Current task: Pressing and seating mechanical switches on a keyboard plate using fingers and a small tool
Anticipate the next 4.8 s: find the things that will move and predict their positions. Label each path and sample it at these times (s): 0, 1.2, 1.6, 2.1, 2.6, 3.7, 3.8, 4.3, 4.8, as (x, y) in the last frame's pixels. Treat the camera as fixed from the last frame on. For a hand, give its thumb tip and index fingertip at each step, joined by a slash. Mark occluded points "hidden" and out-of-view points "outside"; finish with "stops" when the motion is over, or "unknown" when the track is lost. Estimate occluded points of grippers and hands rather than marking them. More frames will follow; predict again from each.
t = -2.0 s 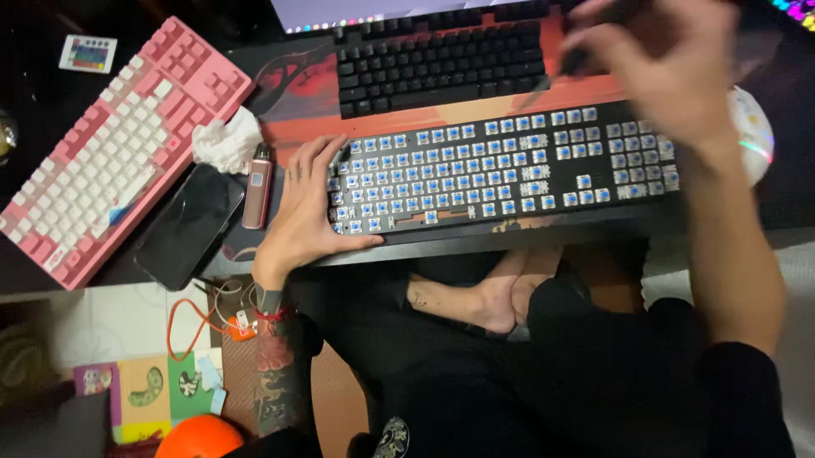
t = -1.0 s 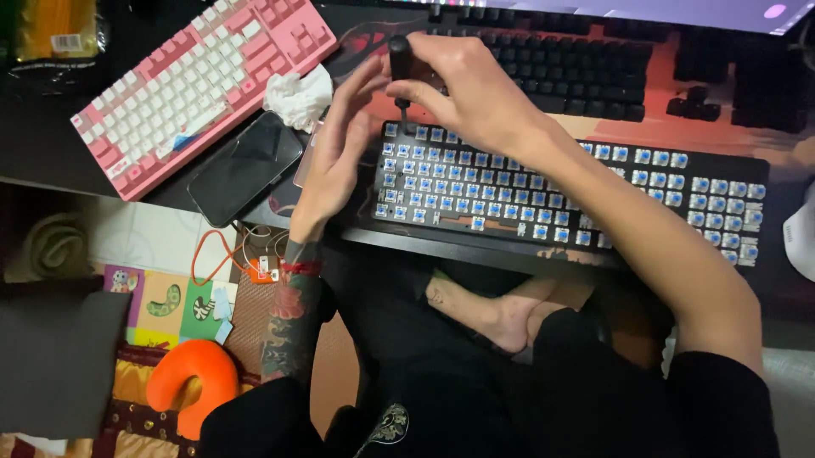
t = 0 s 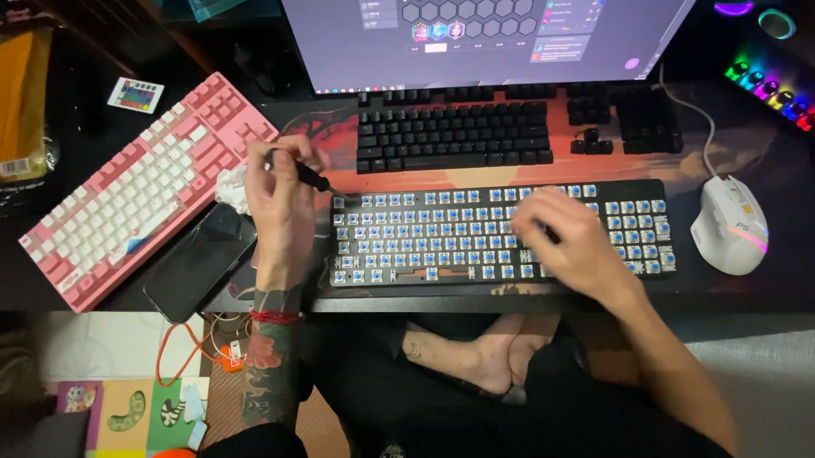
left hand: (277, 149)/(290, 151) (271, 147)/(291, 146) (286, 151)/(305, 148) (279, 145)/(285, 150) (283, 143)/(298, 147) (271, 143)/(278, 147) (261, 136)/(282, 141) (269, 144)/(291, 138) (260, 149)/(310, 145)
right hand: (516, 223)/(514, 230) (549, 214)/(552, 185) stops

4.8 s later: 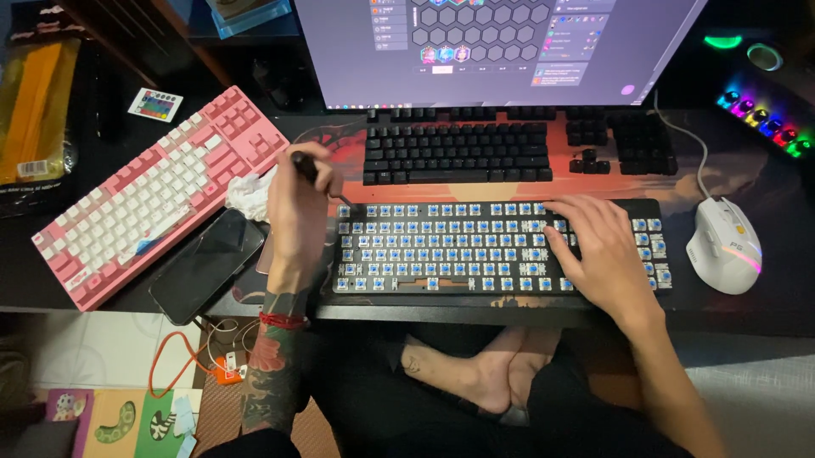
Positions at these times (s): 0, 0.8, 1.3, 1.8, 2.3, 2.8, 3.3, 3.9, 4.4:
black-handled screwdriver: (320, 181) (329, 181) (330, 184) (330, 176) (306, 186) (298, 195) (324, 198) (316, 213) (324, 209)
left hand: (273, 157)/(320, 156) (306, 157)/(321, 157) (306, 159)/(326, 166) (301, 154)/(328, 156) (283, 165)/(313, 192) (275, 176)/(298, 207) (292, 168)/(346, 171) (308, 171)/(312, 185) (312, 172)/(307, 172)

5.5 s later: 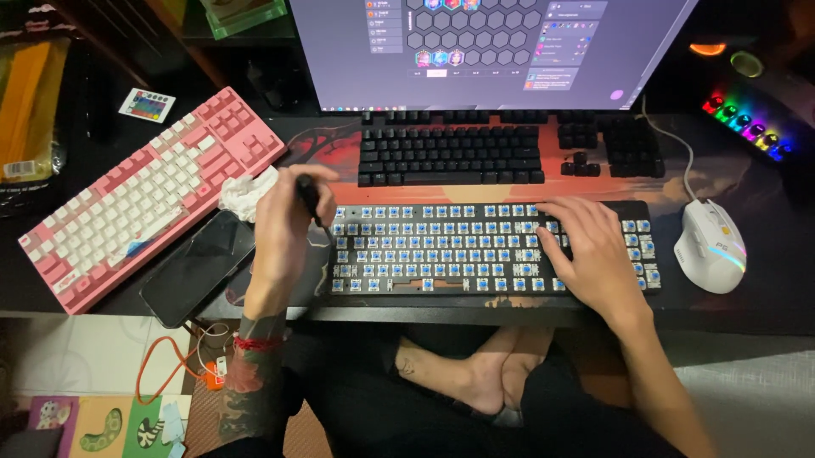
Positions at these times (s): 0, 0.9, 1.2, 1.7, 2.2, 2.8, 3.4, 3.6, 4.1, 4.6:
left hand: (280, 170)/(331, 177) (276, 170)/(328, 181) (305, 175)/(308, 165) (272, 168)/(322, 175) (276, 165)/(312, 180) (293, 172)/(292, 171) (271, 169)/(308, 176) (296, 176)/(310, 186) (298, 176)/(289, 176) (292, 172)/(300, 176)

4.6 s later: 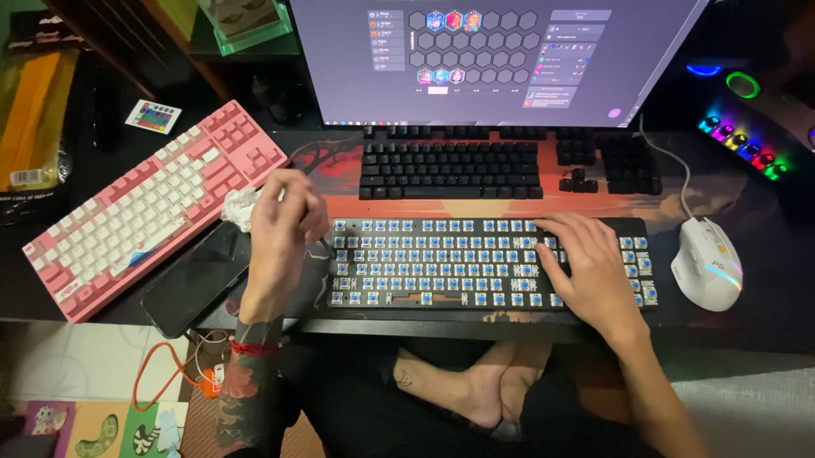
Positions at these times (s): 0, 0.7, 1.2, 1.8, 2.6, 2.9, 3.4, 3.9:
left hand: (297, 183)/(304, 187) (310, 187)/(310, 191) (306, 188)/(304, 187) (279, 178)/(322, 198) (285, 177)/(325, 189) (302, 182)/(308, 176) (280, 175)/(317, 188) (290, 182)/(319, 190)

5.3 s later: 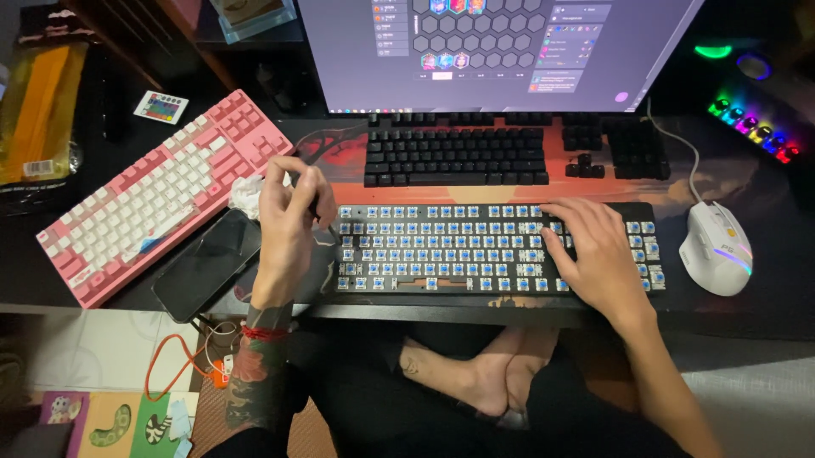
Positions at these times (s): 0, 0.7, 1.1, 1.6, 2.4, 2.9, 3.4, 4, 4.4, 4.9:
black-handled screwdriver: (315, 207) (322, 207) (324, 207) (323, 205) (324, 203) (327, 208) (320, 202) (308, 240) (301, 235) (301, 242)
left hand: (308, 171)/(310, 172) (307, 168)/(323, 177) (305, 168)/(325, 179) (307, 164)/(324, 166) (302, 165)/(332, 169) (318, 167)/(326, 174) (312, 174)/(329, 173) (298, 220)/(312, 243) (293, 214)/(303, 240) (289, 211)/(304, 245)

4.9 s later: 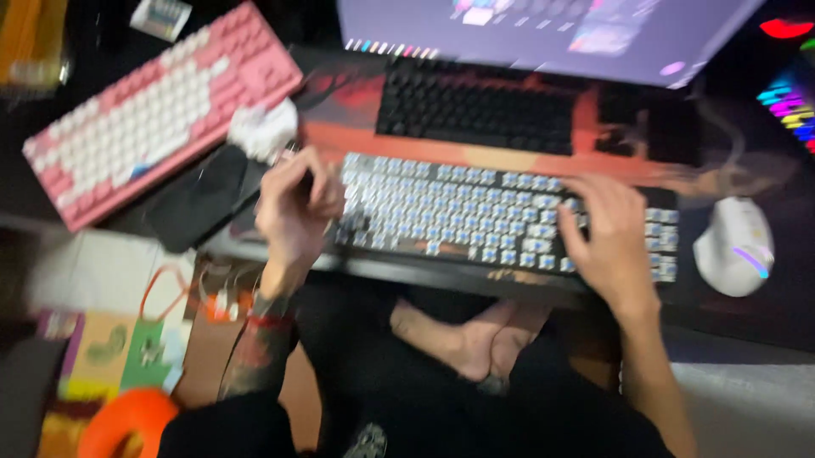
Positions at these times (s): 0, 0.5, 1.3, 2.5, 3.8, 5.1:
black-handled screwdriver: (309, 193) (310, 203) (323, 209) (315, 203) (303, 200) (338, 203)
left hand: (298, 159)/(312, 198) (294, 172)/(307, 211) (316, 188)/(327, 225) (299, 172)/(314, 210) (293, 172)/(305, 205) (330, 164)/(338, 171)

